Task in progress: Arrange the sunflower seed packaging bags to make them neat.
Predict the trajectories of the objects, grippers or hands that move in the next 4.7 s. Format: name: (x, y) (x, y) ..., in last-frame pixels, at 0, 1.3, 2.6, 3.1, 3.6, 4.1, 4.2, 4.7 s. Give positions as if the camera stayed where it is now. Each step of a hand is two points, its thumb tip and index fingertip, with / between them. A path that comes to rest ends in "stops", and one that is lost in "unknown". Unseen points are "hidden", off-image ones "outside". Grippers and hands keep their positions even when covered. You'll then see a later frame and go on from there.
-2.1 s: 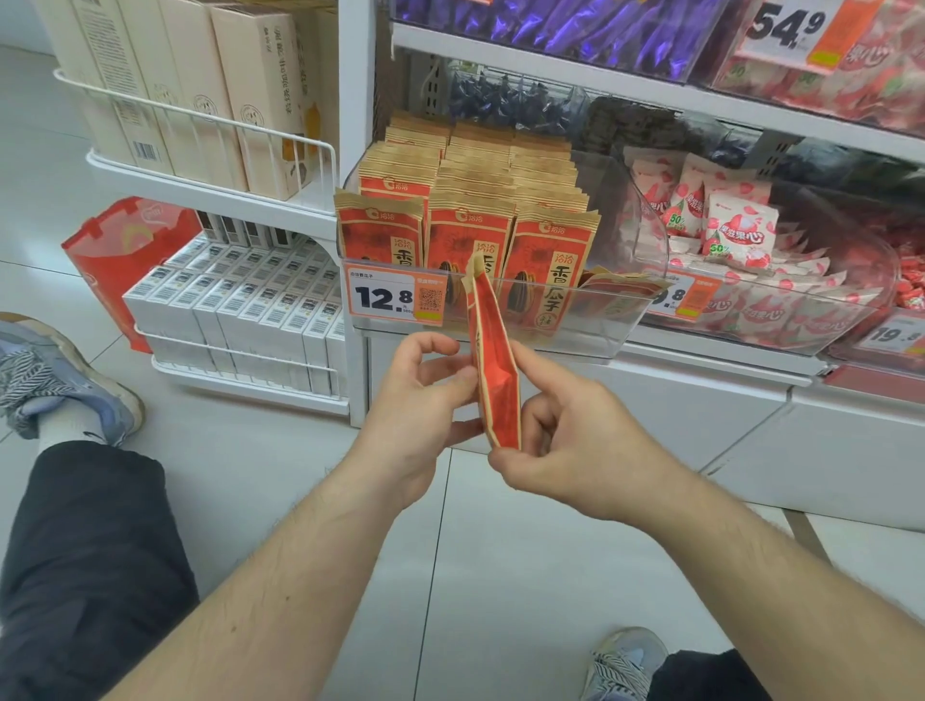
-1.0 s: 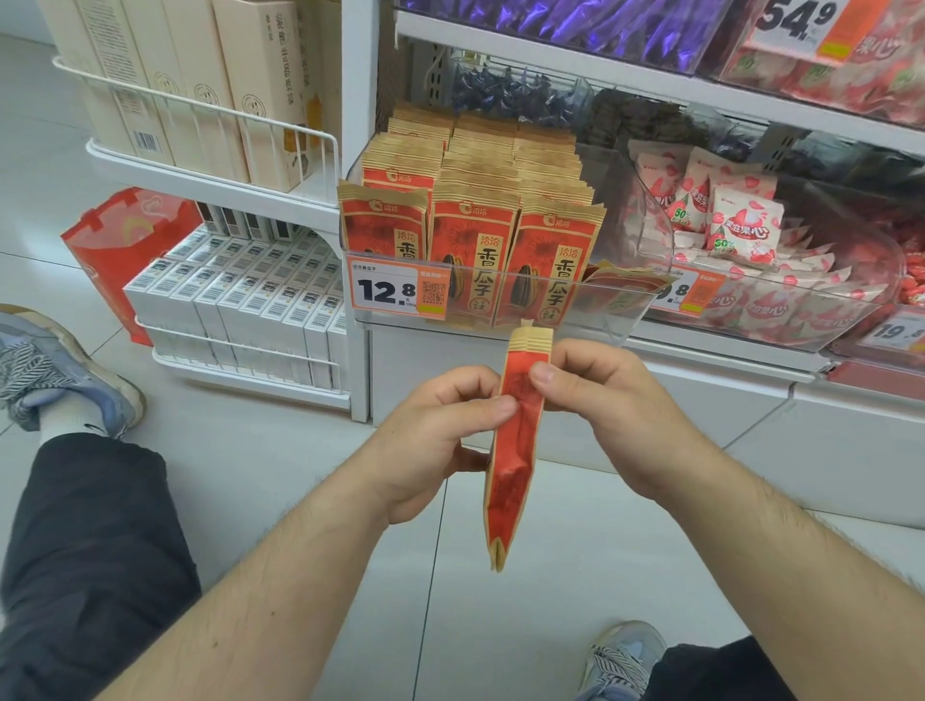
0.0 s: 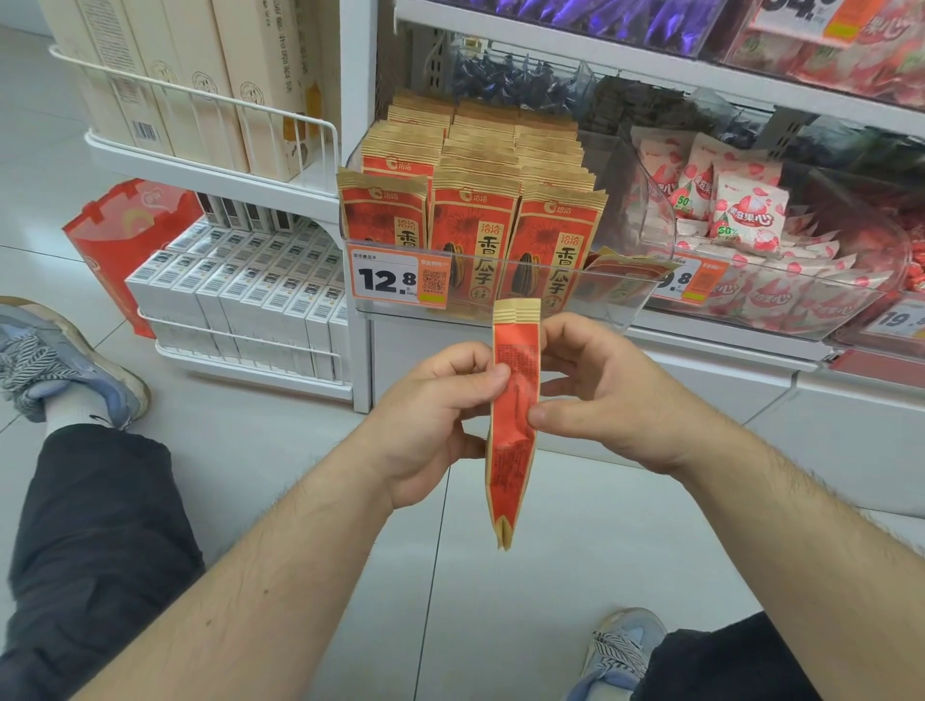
red and gold sunflower seed bag: (513, 419) (494, 386) (512, 410) (500, 389) (486, 367) (467, 347) (464, 347) (459, 350)
left hand: (526, 378)/(502, 387) (469, 325)/(491, 341) (485, 398)/(463, 401) (468, 373)/(444, 384) (453, 348)/(429, 357) (432, 328)/(414, 337) (432, 329)/(415, 336) (429, 332)/(429, 335)
right hand: (521, 421)/(514, 363) (490, 457)/(492, 344) (564, 322)/(537, 350) (539, 351)/(514, 364) (529, 369)/(504, 372) (514, 397)/(498, 381) (511, 406)/(495, 383) (505, 440)/(487, 369)

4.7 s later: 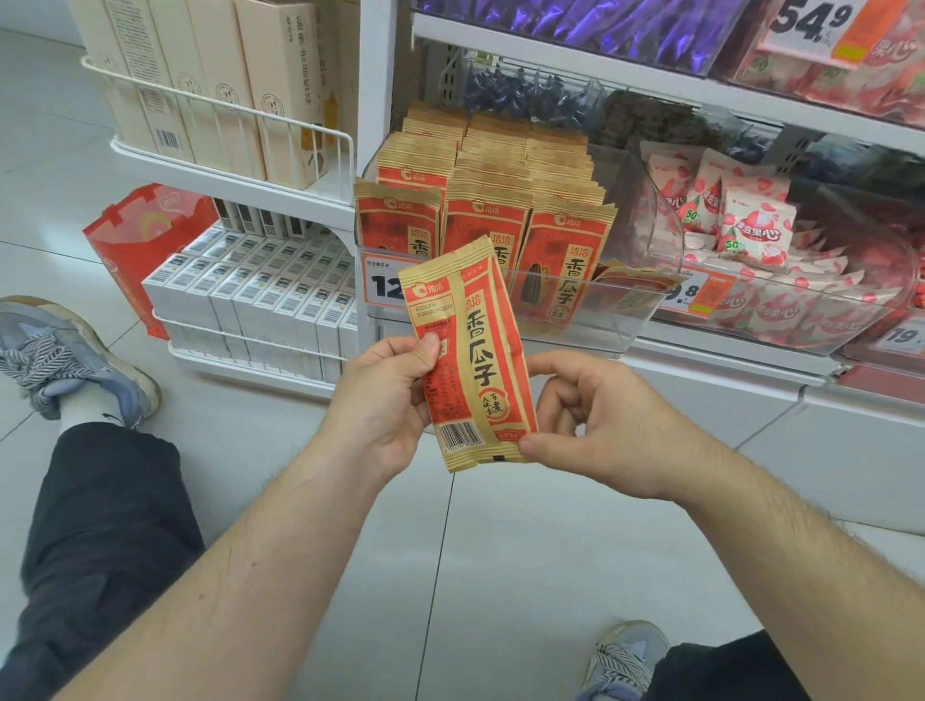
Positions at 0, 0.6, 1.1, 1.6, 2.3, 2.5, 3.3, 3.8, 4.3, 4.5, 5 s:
red and gold sunflower seed bag: (470, 357) (485, 379) (500, 438) (503, 438) (483, 401) (485, 404) (504, 373) (516, 372) (519, 370) (516, 369) (493, 336)
left hand: (440, 339)/(440, 342) (480, 331)/(464, 345) (516, 387)/(496, 399) (510, 377)/(481, 390) (479, 341)/(456, 360) (476, 345)/(453, 363) (503, 338)/(468, 360) (464, 384)/(483, 377) (460, 378)/(476, 373) (459, 378)/(474, 369) (465, 300)/(466, 280)
right hand: (513, 447)/(496, 377) (492, 472)/(476, 349) (516, 363)/(506, 385) (510, 398)/(500, 381) (500, 508)/(474, 354) (513, 505)/(477, 352) (504, 466)/(517, 314) (484, 400)/(537, 320) (542, 364)/(532, 329) (547, 362)/(529, 331) (537, 319)/(518, 321)

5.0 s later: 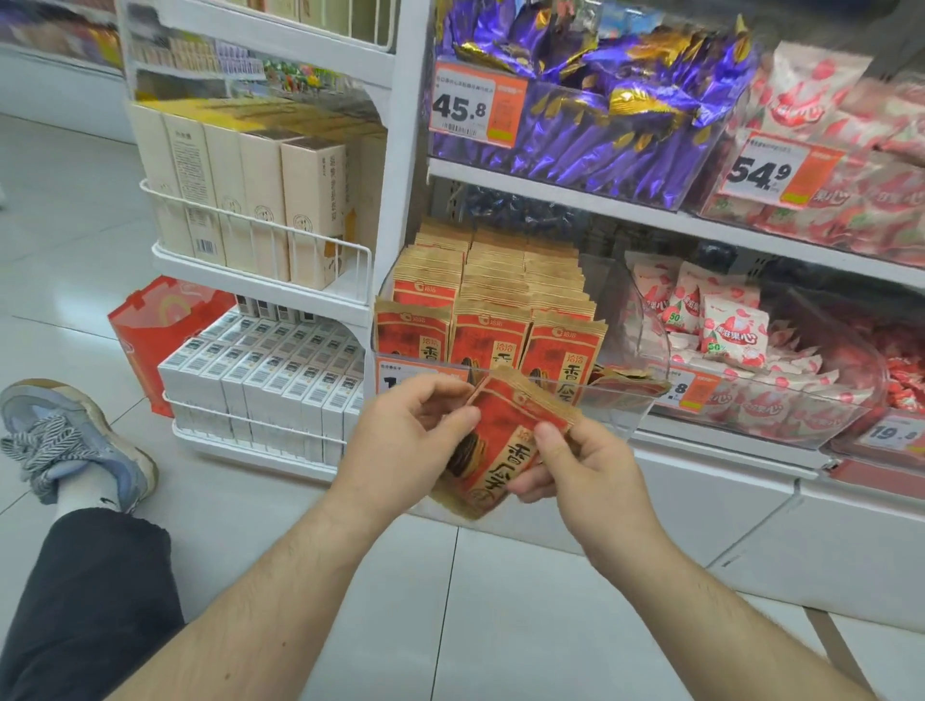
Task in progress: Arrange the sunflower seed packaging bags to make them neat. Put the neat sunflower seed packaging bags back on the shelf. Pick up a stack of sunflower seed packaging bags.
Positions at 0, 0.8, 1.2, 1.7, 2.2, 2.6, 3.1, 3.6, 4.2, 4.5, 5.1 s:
red and gold sunflower seed bag: (499, 441) (422, 268) (413, 280) (410, 289) (415, 307) (419, 321) stops
red and gold sunflower seed bag: (412, 341) (413, 345) (417, 341) (422, 341) (420, 334) (473, 199) (504, 388) (539, 472) (538, 481) (532, 468) (528, 457)
left hand: (473, 409)/(475, 395) (398, 312)/(399, 306) (397, 309)/(398, 300) (404, 304)/(404, 295) (399, 295)/(396, 264) (379, 325)/(394, 305) (389, 320)/(389, 299) (523, 494)/(521, 459) (515, 496)/(517, 467) (508, 483)/(511, 456) (503, 467)/(509, 444)
right hand: (540, 426)/(522, 428) (447, 253)/(461, 274) (422, 276)/(434, 280) (429, 298)/(440, 296) (415, 288)/(443, 301) (568, 150)/(549, 180) (556, 283)/(551, 316) (572, 370)/(571, 385) (580, 384)/(556, 420) (571, 370)/(549, 408) (561, 400)/(545, 440)

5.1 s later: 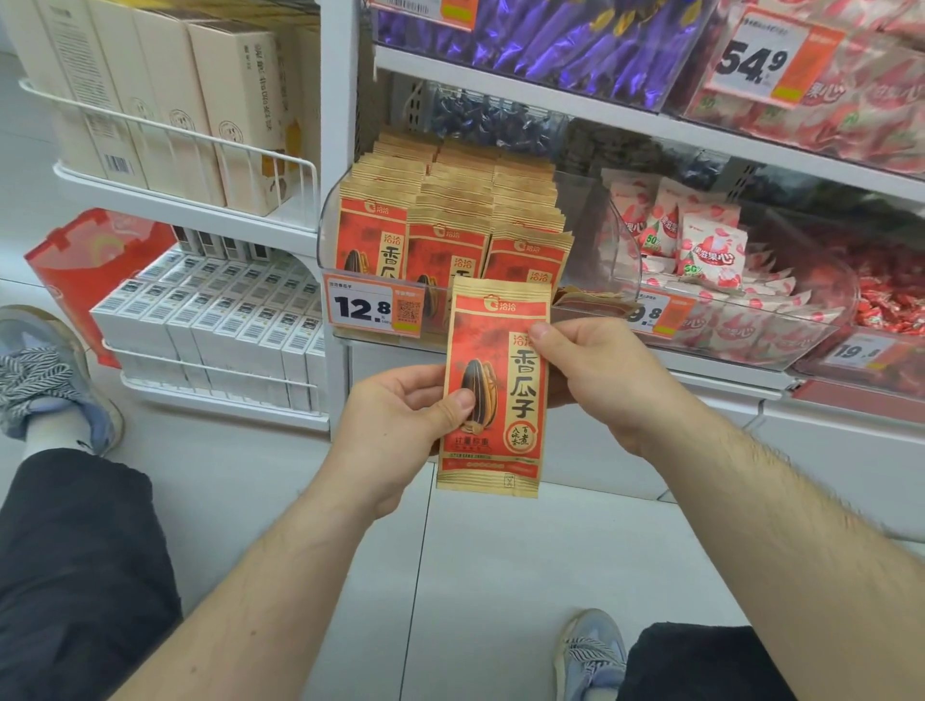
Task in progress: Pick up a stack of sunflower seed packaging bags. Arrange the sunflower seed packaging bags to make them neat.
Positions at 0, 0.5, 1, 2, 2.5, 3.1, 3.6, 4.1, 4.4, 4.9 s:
red and gold sunflower seed bag: (494, 387) (483, 372) (470, 363) (459, 403) (478, 456) (483, 451) (476, 428) (469, 411) stops
left hand: (467, 398)/(473, 374) (458, 382)/(461, 364) (441, 373)/(455, 365) (479, 364)/(455, 363) (496, 413)/(485, 404) (484, 394)/(476, 403) (473, 374)/(466, 387) (464, 361)/(462, 371) (468, 354)/(467, 365) (452, 348)/(443, 365)
right hand: (528, 324)/(512, 369) (519, 358)/(500, 382) (502, 380)/(488, 367) (449, 464)/(458, 380) (479, 376)/(493, 382) (490, 392)/(482, 374) (484, 436)/(465, 359) (470, 489)/(455, 341) (487, 494)/(463, 343) (471, 482)/(468, 334)

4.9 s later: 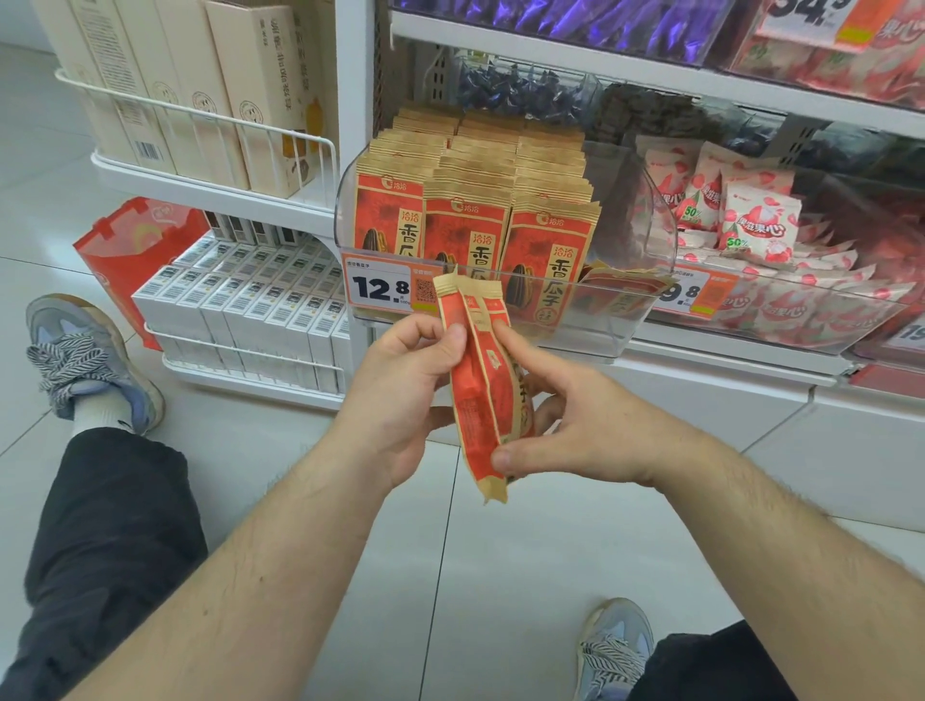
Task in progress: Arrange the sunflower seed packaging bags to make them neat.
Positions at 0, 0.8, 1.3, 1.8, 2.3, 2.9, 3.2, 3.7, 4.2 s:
red and gold sunflower seed bag: (484, 386) (494, 392) (505, 410) (493, 382) (481, 369) (469, 362) (463, 364) (477, 383) (489, 435)
left hand: (468, 327)/(458, 343) (460, 375)/(457, 374) (472, 384)/(468, 384) (452, 355)/(454, 357) (439, 345)/(445, 343) (425, 342)/(433, 336) (429, 346)/(439, 336) (484, 340)/(460, 358) (503, 386)/(496, 387)
right hand: (486, 464)/(485, 312) (532, 331)/(550, 281) (550, 325)/(523, 359) (530, 341)/(507, 371) (519, 361)/(502, 381) (501, 393)/(490, 370) (498, 450)/(477, 367) (481, 480)/(456, 356) (498, 363)/(490, 400)

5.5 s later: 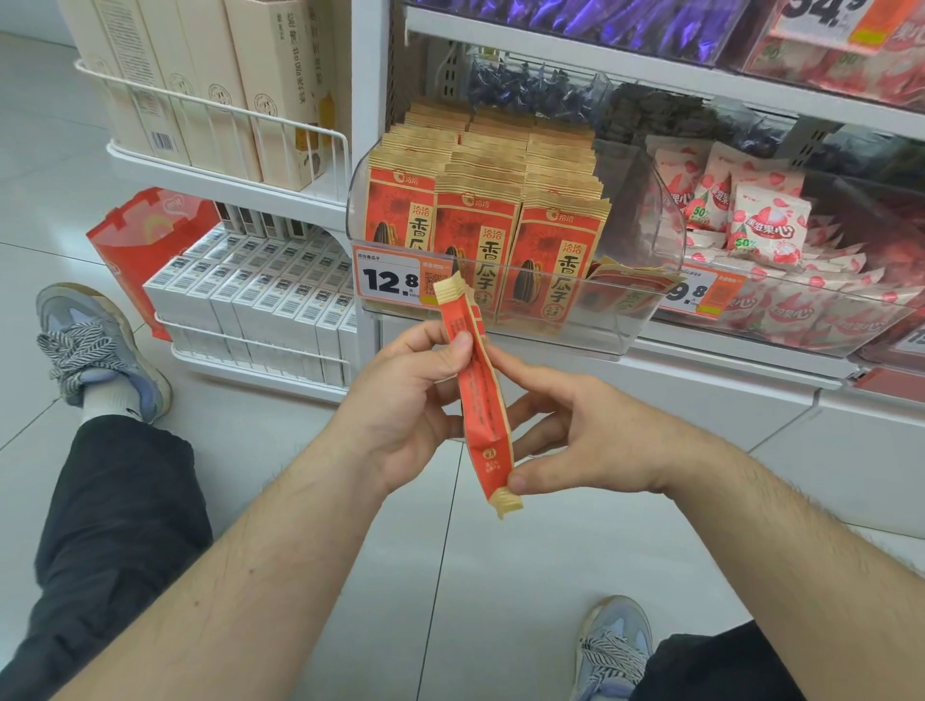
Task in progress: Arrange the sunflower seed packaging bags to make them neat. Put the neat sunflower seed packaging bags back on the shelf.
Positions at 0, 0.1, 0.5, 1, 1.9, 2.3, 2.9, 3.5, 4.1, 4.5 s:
red and gold sunflower seed bag: (480, 395) (477, 395) (478, 381) (474, 347) (549, 254) (512, 224) (407, 81) (391, 192) (390, 215) hidden
left hand: (477, 342)/(477, 338) (476, 341)/(477, 340) (461, 322)/(470, 320) (432, 336)/(421, 337) (496, 260)/(511, 266) (461, 189)/(457, 162) (312, 139)/(350, 157) (342, 146)/(360, 155) (358, 138)/(331, 123) (511, 156)/(505, 106)
right hand: (502, 487)/(468, 338) (501, 490)/(466, 341) (472, 478)/(479, 317) (469, 382)/(564, 237) (577, 243)/(579, 234) (568, 191)/(557, 200) (458, 30)/(448, 52) (389, 150)/(401, 154) (391, 180)/(395, 182) (546, 140)/(530, 126)

